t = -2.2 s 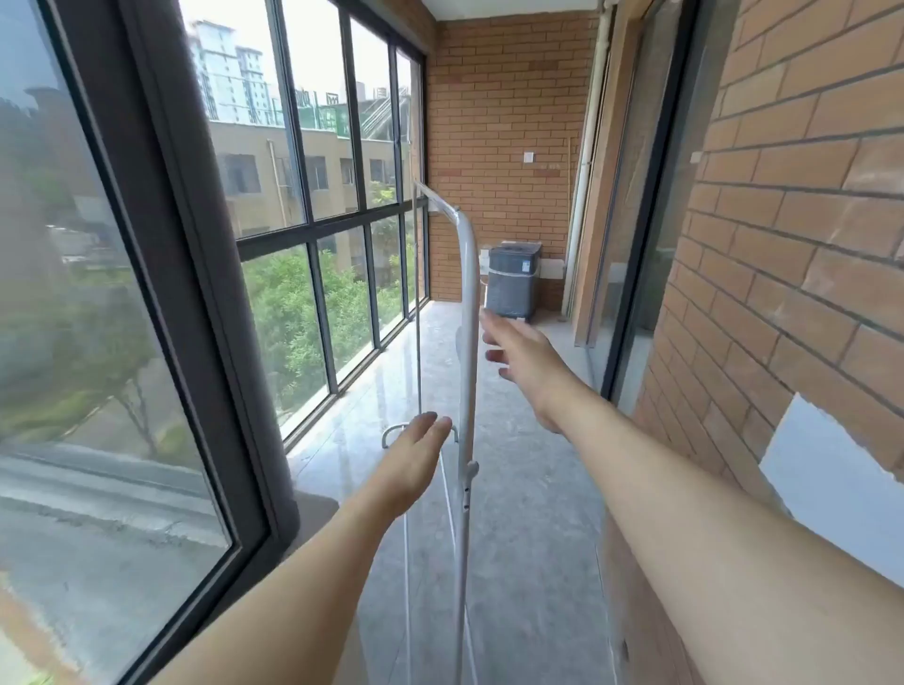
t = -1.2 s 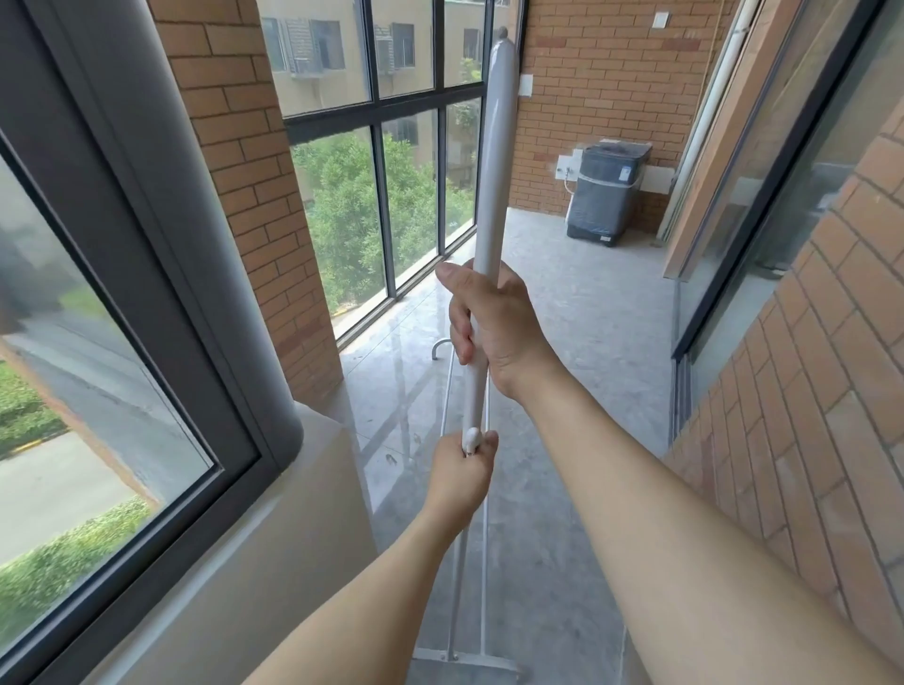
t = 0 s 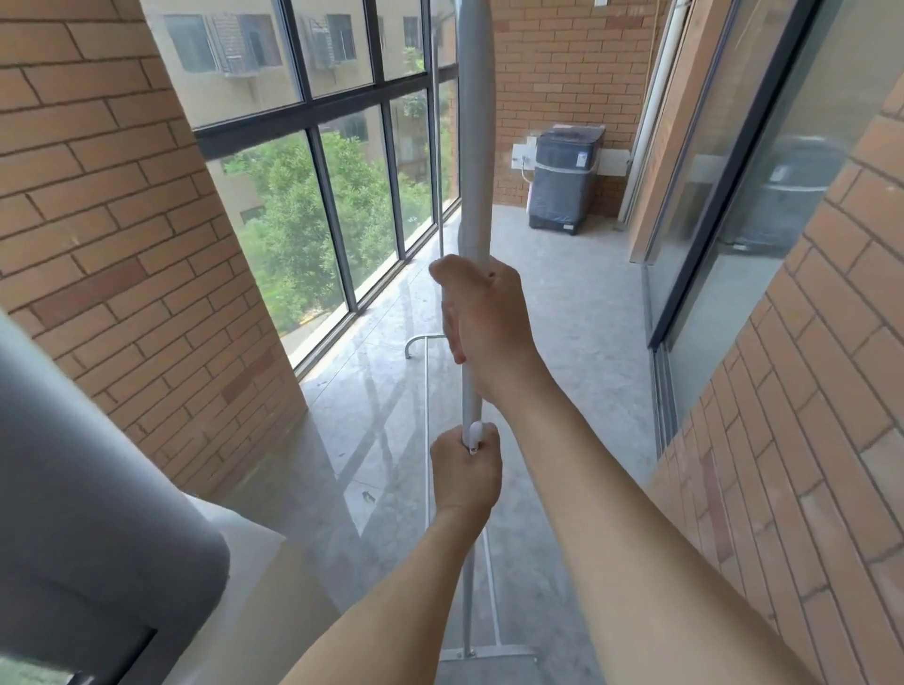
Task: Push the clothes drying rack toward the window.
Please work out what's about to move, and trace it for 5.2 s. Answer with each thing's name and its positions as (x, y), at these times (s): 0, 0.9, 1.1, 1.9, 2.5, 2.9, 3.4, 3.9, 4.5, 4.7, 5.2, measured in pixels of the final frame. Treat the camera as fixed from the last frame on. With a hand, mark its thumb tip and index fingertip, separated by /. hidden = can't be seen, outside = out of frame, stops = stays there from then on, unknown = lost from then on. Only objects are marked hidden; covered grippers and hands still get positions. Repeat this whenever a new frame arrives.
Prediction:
white metal clothes drying rack: (472, 395) (457, 286) (447, 266) (450, 209) (450, 184) (433, 171) (422, 161) (429, 151) (433, 143) (428, 139) (416, 134)
left hand: (482, 437)/(475, 468) (460, 340)/(467, 349) (453, 320)/(455, 328) (456, 255)/(456, 261) (455, 232)/(455, 233) (440, 223)/(438, 218) (429, 210)/(425, 207) (436, 198)/(431, 194) (438, 187)/(434, 184) (433, 183)/(429, 179) (423, 175)/(419, 174)
right hand: (435, 276)/(464, 299) (432, 188)/(450, 206) (421, 173)/(439, 190) (431, 136)/(444, 148) (433, 116)/(444, 127) (417, 107)/(426, 119) (405, 100)/(412, 110) (413, 91)/(421, 101) (420, 85)/(425, 95) (415, 84)/(421, 93) (403, 81)/(408, 92)

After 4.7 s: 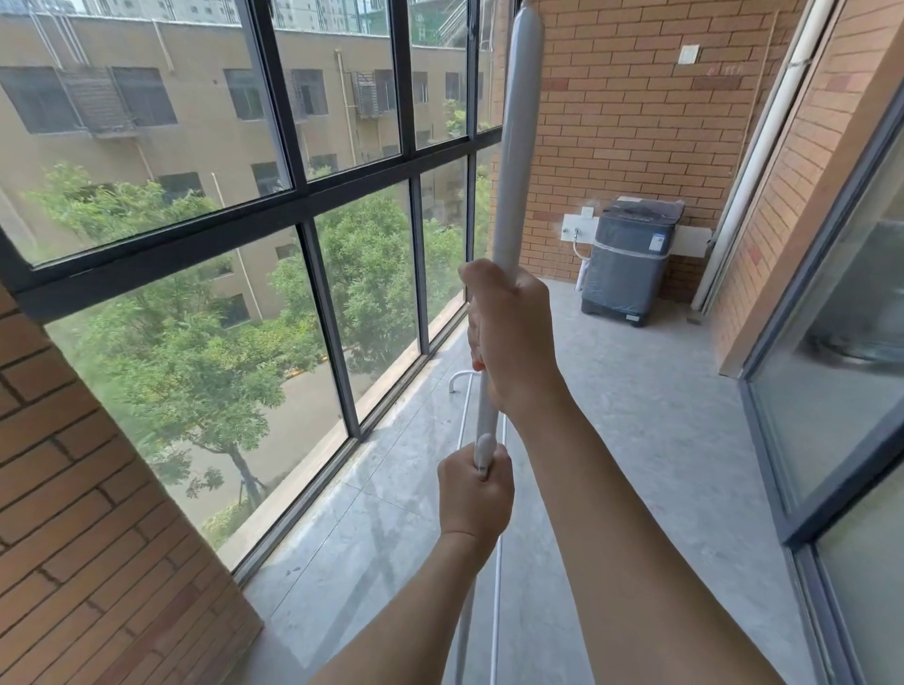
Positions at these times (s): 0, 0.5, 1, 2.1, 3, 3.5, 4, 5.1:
white metal clothes drying rack: (487, 407) (455, 356) (478, 313) (485, 266) (495, 237) (498, 227) (482, 213) (482, 191)
left hand: (489, 456)/(482, 484) (464, 406)/(454, 429) (480, 363)/(475, 377) (489, 310)/(486, 322) (498, 277)/(491, 284) (499, 270)/(494, 269) (485, 253)/(479, 254) (486, 227)/(480, 228)
right hand: (461, 274)/(478, 301) (429, 240)/(441, 265) (458, 211)/(469, 231) (470, 181)/(476, 200) (483, 164)/(488, 178) (488, 157)/(495, 172) (472, 150)/(478, 164) (474, 137)/(479, 148)

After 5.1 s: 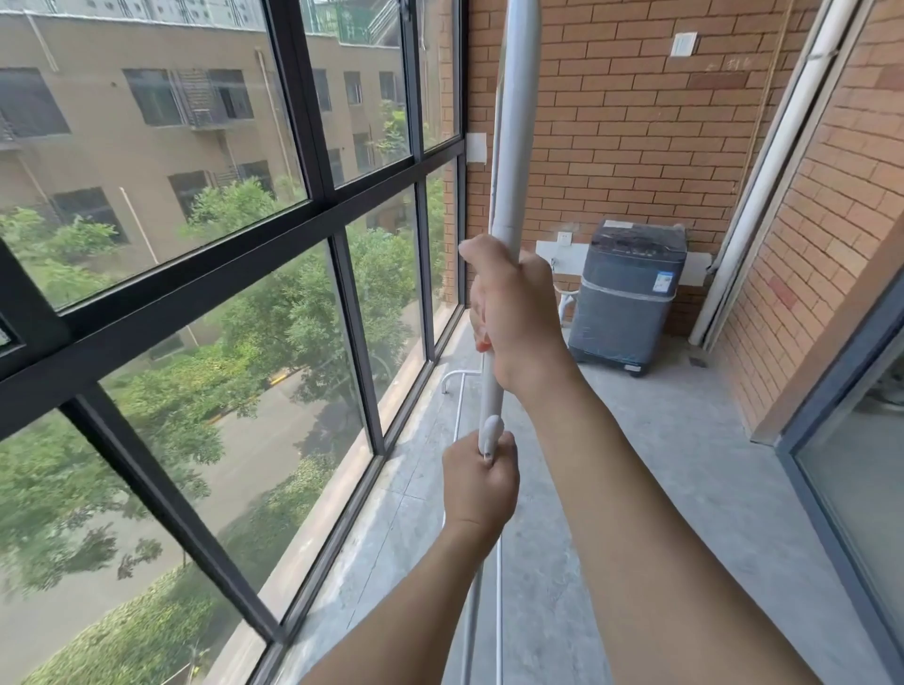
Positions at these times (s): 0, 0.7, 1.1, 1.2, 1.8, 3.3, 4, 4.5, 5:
white metal clothes drying rack: (492, 390) (480, 333) (493, 309) (494, 300) (467, 270) (477, 228) (454, 215) (458, 207) (444, 201)
left hand: (498, 444)/(489, 472) (486, 382)/(474, 400) (498, 360)/(488, 374) (496, 354)/(489, 366) (473, 317)/(470, 332) (480, 265)/(474, 273) (459, 250)/(454, 255) (462, 242)/(458, 247) (450, 236)/(445, 240)
right hand: (461, 251)/(481, 287) (456, 220)/(471, 246) (470, 203)/(487, 227) (471, 199)/(485, 223) (446, 178)/(459, 198) (464, 159)/(473, 176) (442, 151)/(451, 165) (446, 148)/(455, 160) (433, 145)/(441, 155)

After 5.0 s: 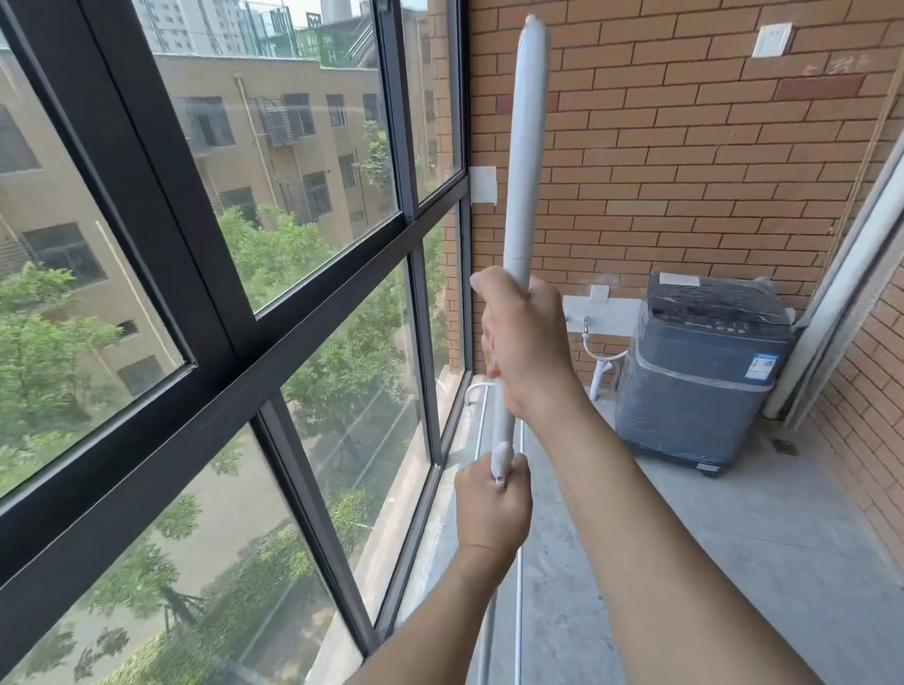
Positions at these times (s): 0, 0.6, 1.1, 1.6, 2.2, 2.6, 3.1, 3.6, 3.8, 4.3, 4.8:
white metal clothes drying rack: (503, 417) (449, 385) (446, 370) (429, 363) (423, 356) (422, 358) (426, 360) stops
left hand: (509, 468)/(504, 498) (465, 433)/(455, 454) (461, 415)/(450, 431) (447, 405)/(433, 419) (443, 392)/(428, 409) (440, 397)/(426, 411) (444, 405)/(435, 421) (444, 410)/(439, 424) (436, 411)/(428, 422) (444, 406)/(438, 426) (450, 408)/(439, 416)
right hand: (473, 286)/(498, 316) (424, 278)/(438, 308) (422, 275)/(438, 296) (409, 277)/(411, 298) (402, 274)/(414, 291) (397, 271)/(408, 290) (399, 270)/(411, 289) (403, 265)/(416, 284) (392, 267)/(406, 283) (399, 269)/(412, 287) (396, 265)/(405, 291)

